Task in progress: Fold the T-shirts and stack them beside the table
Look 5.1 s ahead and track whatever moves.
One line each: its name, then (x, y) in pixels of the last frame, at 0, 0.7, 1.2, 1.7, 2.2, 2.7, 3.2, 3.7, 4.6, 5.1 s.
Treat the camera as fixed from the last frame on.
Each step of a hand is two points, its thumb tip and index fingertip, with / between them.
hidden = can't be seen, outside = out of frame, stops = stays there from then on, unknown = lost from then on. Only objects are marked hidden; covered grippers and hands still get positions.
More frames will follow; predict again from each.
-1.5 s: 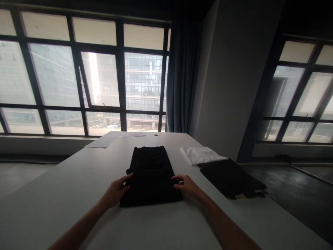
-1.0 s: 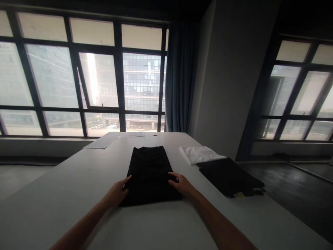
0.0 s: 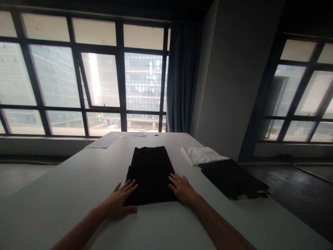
plain black T-shirt: (151, 176) (150, 193) (151, 190) (152, 191) (151, 201) (148, 178) (148, 182) (149, 182) (149, 181) (146, 182)
left hand: (135, 208)/(139, 185) (141, 207)/(140, 207) (132, 194)/(135, 181) (121, 201)/(131, 199) (122, 201)/(126, 203) (130, 181)/(129, 171) (126, 186)/(126, 178) (136, 180)/(137, 175) (145, 176)/(141, 169) (130, 182)/(129, 173)
right hand: (168, 186)/(166, 178) (167, 206)/(167, 202) (166, 190)/(166, 178) (181, 196)/(171, 188) (182, 203)/(177, 201) (169, 179)/(168, 173) (173, 183)/(172, 181) (163, 178)/(162, 172) (156, 170)/(163, 165) (162, 173)/(170, 168)

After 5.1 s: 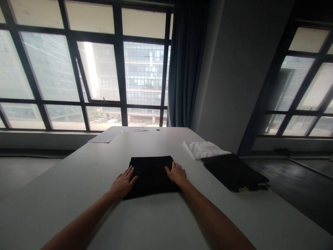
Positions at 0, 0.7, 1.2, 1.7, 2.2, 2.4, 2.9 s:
plain black T-shirt: (151, 176) (168, 156) (187, 139) (204, 140) (199, 146) stops
left hand: (135, 176)/(134, 168) (129, 174)/(129, 170) (130, 176)/(129, 170) (130, 175)/(130, 171) (131, 174)/(129, 169) (143, 172)/(141, 165) (150, 172)/(147, 165)
right hand: (166, 167)/(174, 162) (182, 149)/(184, 145) (195, 130)/(197, 128) (196, 147)/(202, 146) (179, 161)/(182, 156) (163, 168)/(167, 162) (158, 170)/(161, 163)

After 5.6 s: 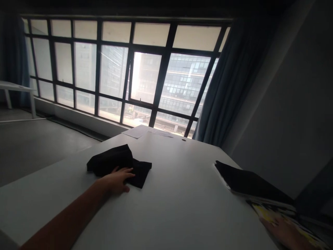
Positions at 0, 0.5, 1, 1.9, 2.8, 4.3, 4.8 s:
plain black T-shirt: (250, 183) (250, 183) (250, 183) (250, 183) (250, 183) (159, 176) (134, 171)
plain black T-shirt: (116, 164) (121, 155) (142, 153) (88, 157) (88, 157) (88, 157) hidden
black T-shirt with yellow and white print: hidden (283, 220) (251, 208) (146, 169) (122, 145) stops
left hand: (128, 191)/(136, 176) (137, 153)/(139, 149) (118, 128)/(119, 124) (147, 173)/(149, 170) (105, 136)/(103, 130) (141, 164)/(147, 161) (121, 145)/(126, 136)

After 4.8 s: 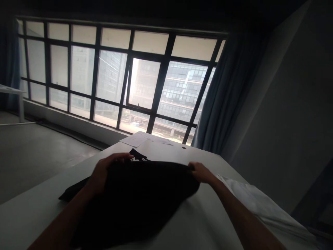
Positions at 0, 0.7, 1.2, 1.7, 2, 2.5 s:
plain black T-shirt: (138, 198) (124, 176) (150, 173) (160, 176) (155, 176) (149, 180)
white T-shirt: (252, 199) (257, 200) (267, 203) (234, 191) (229, 204) (253, 206)
left hand: (124, 167)/(129, 156) (138, 200)/(144, 182) (150, 175)/(146, 166) (154, 155)/(149, 151) (160, 172)/(159, 160) (211, 202)/(203, 192)
right hand: (187, 172)/(186, 170) (218, 189)/(218, 184) (249, 203)/(245, 205) (238, 183)/(237, 188) (227, 186)/(227, 191) (247, 180)/(237, 183)

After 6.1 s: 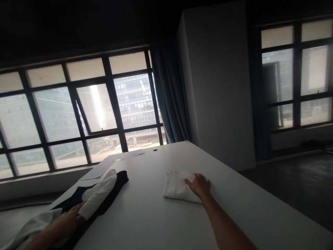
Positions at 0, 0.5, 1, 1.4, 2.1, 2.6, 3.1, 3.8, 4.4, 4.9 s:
white T-shirt: (86, 203) (26, 247) outside stops
white T-shirt: (183, 187) (175, 200) outside (121, 224) (131, 240) (80, 169) (74, 205) (135, 207) (151, 210) (151, 210)
left hand: (83, 216)/(89, 205) (84, 229)/(85, 211) outside/(123, 233) (68, 230)/(71, 230) (94, 210)/(98, 203) (32, 174)/(37, 171) (64, 185)/(66, 185) (105, 225)/(113, 209) (101, 227)/(106, 211) (97, 209)/(99, 202)
right hand: (187, 178)/(192, 174) (177, 195)/(177, 187) (137, 226)/(144, 225) (169, 208)/(179, 213) (177, 212)/(174, 205) (130, 172)/(134, 166) unknown

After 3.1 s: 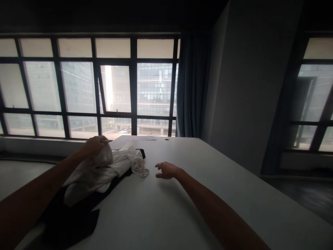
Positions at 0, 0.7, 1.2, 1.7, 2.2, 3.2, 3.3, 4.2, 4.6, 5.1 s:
white T-shirt: (119, 160) (165, 175) (174, 182) (169, 184) (174, 184) (165, 193) (165, 191) (166, 178) (169, 179) (167, 176)
left hand: (108, 143)/(109, 144) (136, 182)/(142, 173) (136, 182)/(137, 173) (125, 172)/(124, 167) (146, 186)/(152, 182) (146, 154)/(143, 155) (138, 147)/(134, 147) (132, 183)/(133, 182) (130, 183)/(135, 177) (125, 184)/(124, 184)

